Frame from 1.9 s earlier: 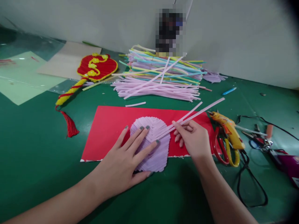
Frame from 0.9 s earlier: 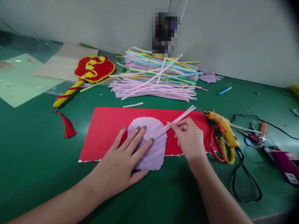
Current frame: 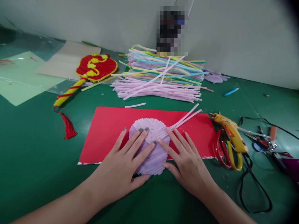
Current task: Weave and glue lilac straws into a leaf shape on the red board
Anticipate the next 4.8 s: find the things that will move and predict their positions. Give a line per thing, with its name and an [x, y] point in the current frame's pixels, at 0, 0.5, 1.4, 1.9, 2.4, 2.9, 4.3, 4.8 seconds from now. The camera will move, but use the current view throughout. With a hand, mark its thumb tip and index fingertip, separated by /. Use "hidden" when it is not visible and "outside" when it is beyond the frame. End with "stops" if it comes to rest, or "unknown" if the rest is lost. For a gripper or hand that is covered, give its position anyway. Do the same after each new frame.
left hand: [151, 173]/[155, 145] [151, 173]/[155, 145] [151, 174]/[155, 145] [151, 174]/[155, 145] [151, 174]/[159, 149] [152, 174]/[158, 148] [150, 144]/[151, 144] [150, 143]/[150, 144]
right hand: [163, 161]/[158, 140] [162, 162]/[158, 140] [164, 155]/[162, 135] [164, 155]/[161, 135] [164, 155]/[158, 137] [163, 156]/[156, 141] stops

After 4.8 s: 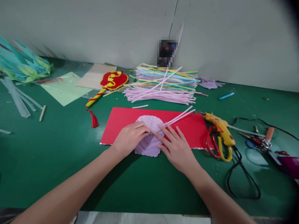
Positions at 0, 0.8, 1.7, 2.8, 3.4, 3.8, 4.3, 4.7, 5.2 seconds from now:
lilac woven straw leaf: [149, 136] [150, 136] [149, 136] [148, 133] [154, 124] [158, 131] [156, 131] [155, 119] [159, 121]
left hand: [149, 131]/[150, 134] [149, 133]/[150, 133] [144, 127]/[146, 125] [137, 122]/[133, 112] [137, 131]/[132, 128] [151, 161]/[152, 166] [152, 121]/[150, 115] [152, 119]/[151, 115] [158, 122]/[157, 116]
right hand: [159, 145]/[153, 132] [159, 145]/[154, 131] [161, 143]/[158, 129] [170, 137]/[166, 130] [166, 124]/[171, 115] [164, 119]/[162, 108] [161, 117]/[156, 104] [170, 115]/[174, 104] [169, 124]/[168, 124]

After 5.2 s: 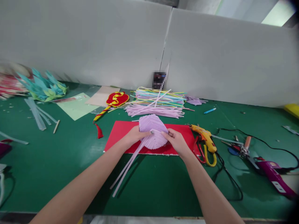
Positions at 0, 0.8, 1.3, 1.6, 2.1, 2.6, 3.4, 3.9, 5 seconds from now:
lilac woven straw leaf: [153, 131] [151, 129] [151, 129] [151, 128] [151, 129] [151, 129] [151, 130] [149, 127] [147, 126]
yellow hot glue gun: [204, 135] [203, 133] [216, 122] [179, 121] [173, 126] [173, 126] [171, 127] [178, 124] [170, 125]
left hand: [153, 132]/[152, 128] [150, 130]/[149, 127] [150, 129]/[148, 125] [151, 129]/[149, 126] [151, 129]/[149, 127] [152, 131]/[150, 127] [152, 131]/[150, 127] [149, 127]/[146, 124] [146, 124]/[144, 122]
right hand: [161, 133]/[161, 134] [205, 134]/[206, 140] [215, 126]/[211, 136] [181, 121]/[174, 128] [174, 125]/[170, 131] [174, 126]/[170, 129] [172, 128]/[169, 133] [170, 130]/[180, 131] [168, 134]/[174, 129]

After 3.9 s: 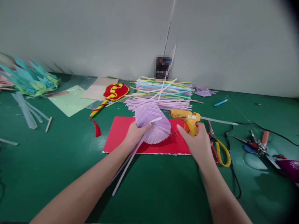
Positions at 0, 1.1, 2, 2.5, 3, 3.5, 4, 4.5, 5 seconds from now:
lilac woven straw leaf: [153, 123] [151, 122] [151, 122] [150, 122] [151, 122] [149, 121] [147, 119] stops
yellow hot glue gun: [188, 119] [178, 120] [179, 120] [180, 121] [178, 120] [181, 120] [183, 120] [186, 119] [188, 120]
left hand: [153, 123]/[149, 119] [150, 120]/[147, 117] [151, 121]/[147, 117] [150, 120]/[146, 117] [150, 120]/[147, 117] [149, 119]/[146, 117] [146, 118]/[143, 116] stops
right hand: [178, 127]/[189, 127] [176, 131]/[182, 126] [178, 131]/[183, 126] [180, 131]/[184, 126] [179, 131]/[182, 126] [182, 131]/[185, 126] [183, 130]/[187, 125] [184, 130]/[190, 125] [172, 131]/[192, 129]

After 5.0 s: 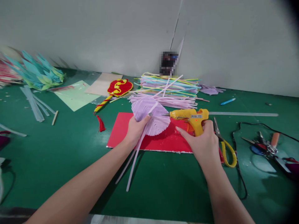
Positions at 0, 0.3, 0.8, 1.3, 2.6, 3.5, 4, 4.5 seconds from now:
lilac woven straw leaf: [151, 116] [151, 116] [151, 116] [151, 116] [150, 116] [159, 122] stops
yellow hot glue gun: [193, 117] [193, 116] [190, 116] [190, 116] [198, 116] [196, 122] stops
left hand: [151, 115]/[147, 112] [151, 115]/[147, 112] [152, 115]/[147, 112] [150, 114]/[147, 112] [149, 113]/[146, 111] [162, 125]/[155, 116] [160, 123]/[156, 117] [159, 123]/[155, 118]
right hand: [176, 129]/[197, 127] [183, 127]/[195, 126] [187, 127]/[192, 122] [189, 128]/[194, 121] [192, 124]/[201, 121] [186, 121]/[181, 122] [178, 125]/[178, 126] [175, 127]/[176, 127]

